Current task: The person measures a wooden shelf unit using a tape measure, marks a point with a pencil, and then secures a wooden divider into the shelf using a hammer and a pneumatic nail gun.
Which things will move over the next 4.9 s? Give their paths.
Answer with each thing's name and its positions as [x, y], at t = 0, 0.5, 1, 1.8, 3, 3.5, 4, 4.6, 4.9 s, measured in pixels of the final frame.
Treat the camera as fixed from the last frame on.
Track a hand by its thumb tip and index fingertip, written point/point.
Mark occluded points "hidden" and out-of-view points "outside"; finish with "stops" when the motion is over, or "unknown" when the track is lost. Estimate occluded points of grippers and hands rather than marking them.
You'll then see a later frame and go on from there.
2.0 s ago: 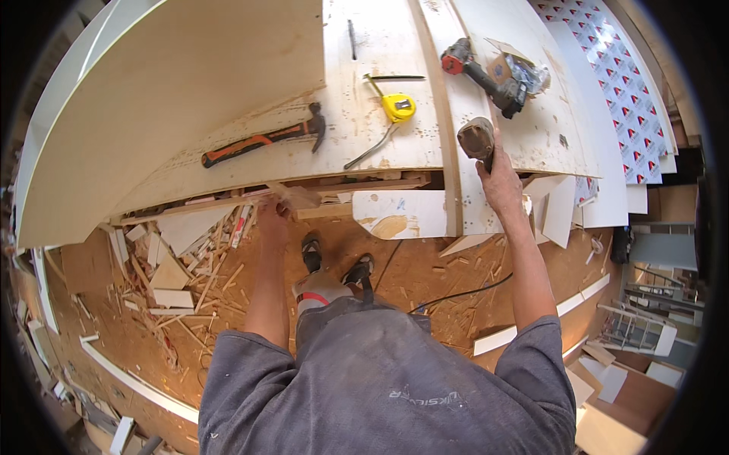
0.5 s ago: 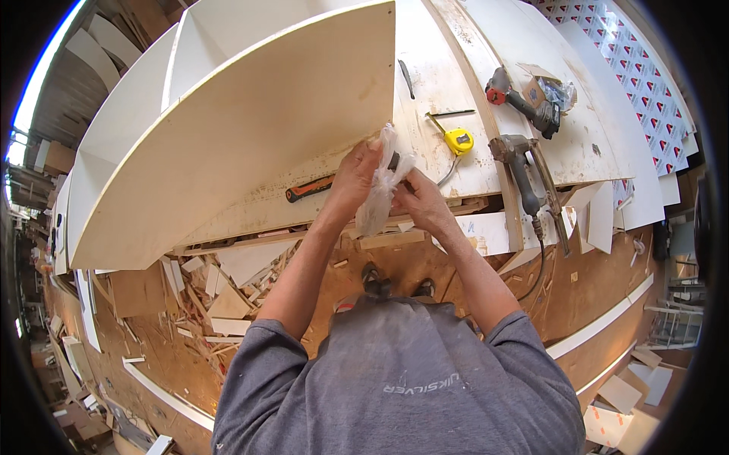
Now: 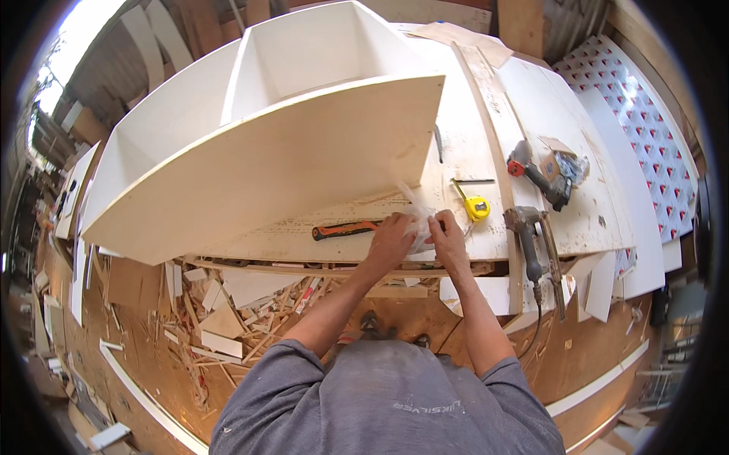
clear plastic bag: [418, 223] [441, 228] [449, 228] [448, 229] [470, 204] [457, 238] stops
left hand: [416, 230]/[411, 216] [428, 219]/[423, 217] [451, 225]/[446, 222] [443, 211]/[439, 206] [445, 239]/[448, 236] [444, 266]/[447, 259] [436, 260]/[437, 253] [440, 252]/[441, 246] [446, 251]/[448, 245]
right hand: [433, 219]/[434, 223] [456, 212]/[455, 213] [466, 213]/[467, 208] [462, 213]/[466, 210] [453, 224]/[450, 223] [450, 240]/[455, 238] [438, 235]/[441, 231] [448, 242]/[456, 237] [451, 232]/[450, 226]

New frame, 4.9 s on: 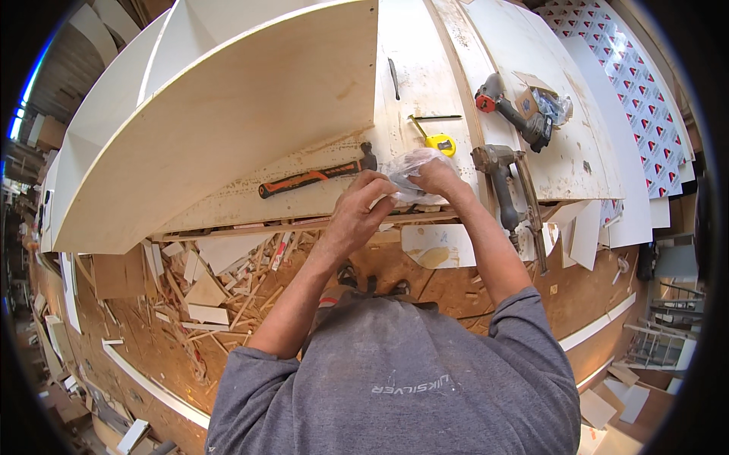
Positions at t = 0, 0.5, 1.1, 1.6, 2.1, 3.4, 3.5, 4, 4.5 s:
gray pneumatic nail gun: [501, 183] [501, 183] [501, 183] [501, 183] [501, 183] [501, 183] [501, 183] [499, 178] [605, 214]
clear plastic bag: [410, 176] [417, 178] [334, 250] [356, 262] [364, 238] hidden hidden hidden hidden
gray strip of nails: hidden hidden [443, 203] [379, 282] [364, 277] [375, 230] [379, 215] [407, 224] [478, 206]
left hand: [392, 199]/[394, 192] [396, 187]/[398, 181] [311, 241]/[315, 230] [332, 251]/[334, 249] [355, 232]/[357, 230] [367, 231]/[376, 229] [373, 213]/[383, 213] [413, 218]/[419, 213] [480, 203]/[486, 198]
right hand: [407, 173]/[407, 167] [412, 172]/[411, 168] [455, 211]/[458, 205] [382, 275]/[373, 266] [367, 271]/[360, 265] [378, 244]/[386, 211] [393, 235]/[399, 202] [489, 193]/[502, 165] [605, 233]/[604, 213]

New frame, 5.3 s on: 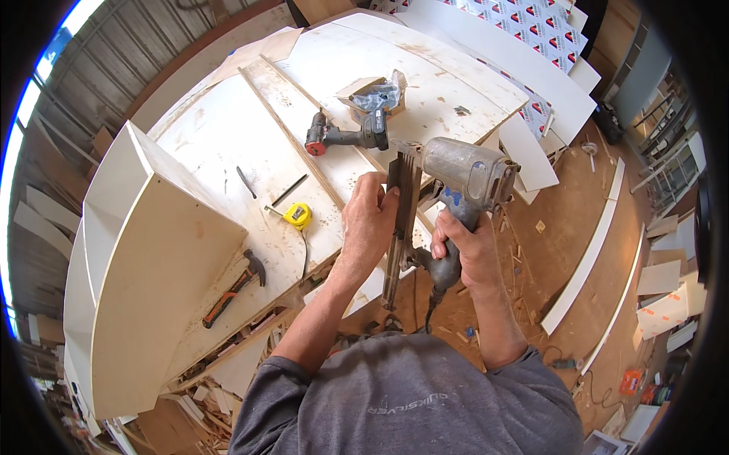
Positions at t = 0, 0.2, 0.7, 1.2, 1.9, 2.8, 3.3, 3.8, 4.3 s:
gray pneumatic nail gun: [450, 201] [440, 201] [421, 213] [416, 230] [391, 207] [242, 307] [255, 322] [262, 312] [340, 189]
gray strip of nails: [394, 182] [388, 182] [385, 187] [383, 213] [366, 182] [224, 289] [235, 308] hidden hidden
left hand: [394, 192]/[385, 183] [387, 192]/[378, 184] [386, 190]/[368, 179] [378, 214]/[373, 227] [249, 275]/[265, 255] [227, 307]/[237, 310] [232, 377]/[240, 361] [209, 329]/[213, 298] [186, 355]/[175, 341]
right hand: [442, 212]/[445, 222] [430, 213]/[435, 226] [435, 203]/[431, 226] [433, 215]/[417, 222] [421, 186]/[408, 201] [254, 290]/[247, 286] [270, 305]/[262, 307] [284, 301]/[279, 324] [357, 210]/[360, 170]

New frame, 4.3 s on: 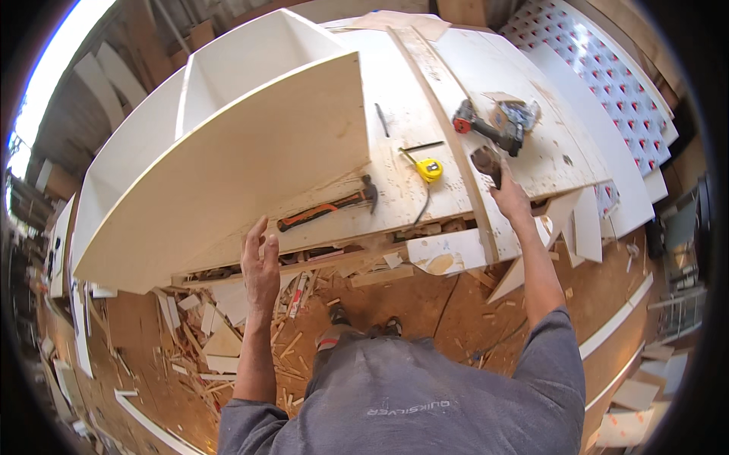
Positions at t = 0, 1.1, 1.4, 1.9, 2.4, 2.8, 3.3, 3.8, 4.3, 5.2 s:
gray pneumatic nail gun: [489, 165] [494, 189] stops
orange and black claw hammer: [330, 207] [330, 207] [330, 207] [331, 214] [344, 183] [407, 116] [430, 125] [432, 136] [402, 128] [402, 128]
white wooden shelf unit: [216, 148] [216, 148] [216, 148] [233, 159] [237, 148] [233, 148] [210, 147] [204, 144] [199, 144] [188, 137]
left hand: [273, 238]/[266, 218] [189, 158]/[185, 136] [154, 179]/[146, 158] [114, 205]/[110, 198] [125, 187]/[129, 187] [124, 189]/[130, 192] [127, 185]/[132, 187] [128, 181]/[135, 183] [129, 186]/[137, 183] [128, 190]/[130, 181]
right hand: [492, 188]/[506, 160] [435, 158]/[446, 139] [391, 82]/[410, 71] [341, 206]/[346, 207] [357, 173]/[356, 185] [430, 110]/[412, 115] [427, 119]/[429, 110] [432, 118]/[432, 111] [424, 101]/[428, 96] [420, 137]/[423, 131]

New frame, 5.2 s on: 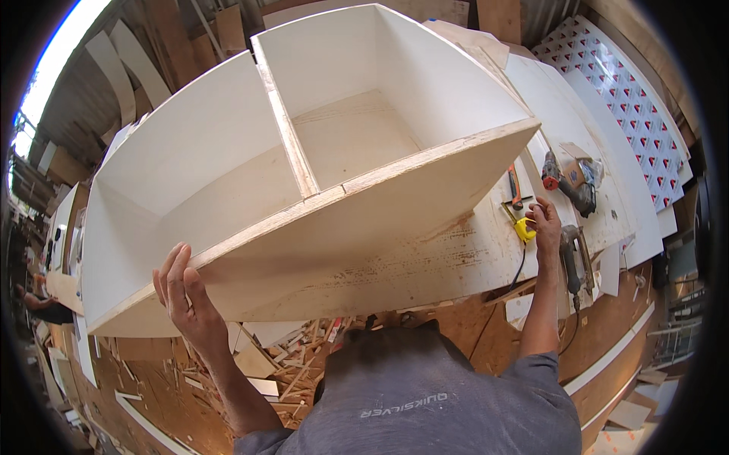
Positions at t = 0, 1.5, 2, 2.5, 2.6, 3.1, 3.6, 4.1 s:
white wooden shelf unit: [296, 182] [233, 184] [230, 210] [227, 263] [227, 273] [242, 219] [305, 207] [290, 189]
left hand: [190, 268]/[187, 246] [91, 277]/[87, 281] [84, 311]/[86, 319] [102, 374]/[111, 385] [106, 385]/[116, 393] [105, 333]/[113, 337] [106, 296]/[114, 303] [123, 308]/[128, 317]
right hand: [537, 206]/[535, 197] [465, 62]/[473, 50] [500, 63]/[508, 58] [580, 131]/[586, 128] [585, 151]/[593, 141] [602, 240]/[608, 236] [573, 304]/[580, 300] [567, 279]/[567, 275]

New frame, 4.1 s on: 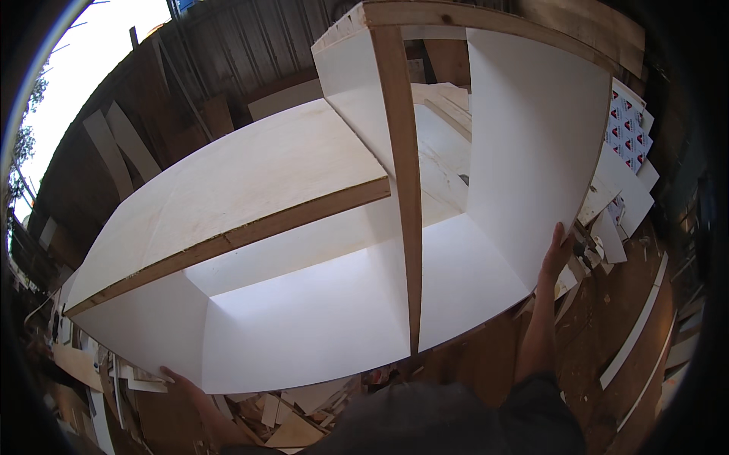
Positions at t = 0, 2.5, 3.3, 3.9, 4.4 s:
white wooden shelf unit: [342, 222] [260, 273] [295, 230] [297, 188] [347, 174]
left hand: [163, 365]/[165, 379] [232, 372]/[226, 385] [186, 362]/[188, 372] unknown
right hand: [561, 222]/[562, 225] [505, 75]/[493, 46] [512, 74]/[505, 40] [575, 61]/[589, 56] [597, 129]/[605, 126]

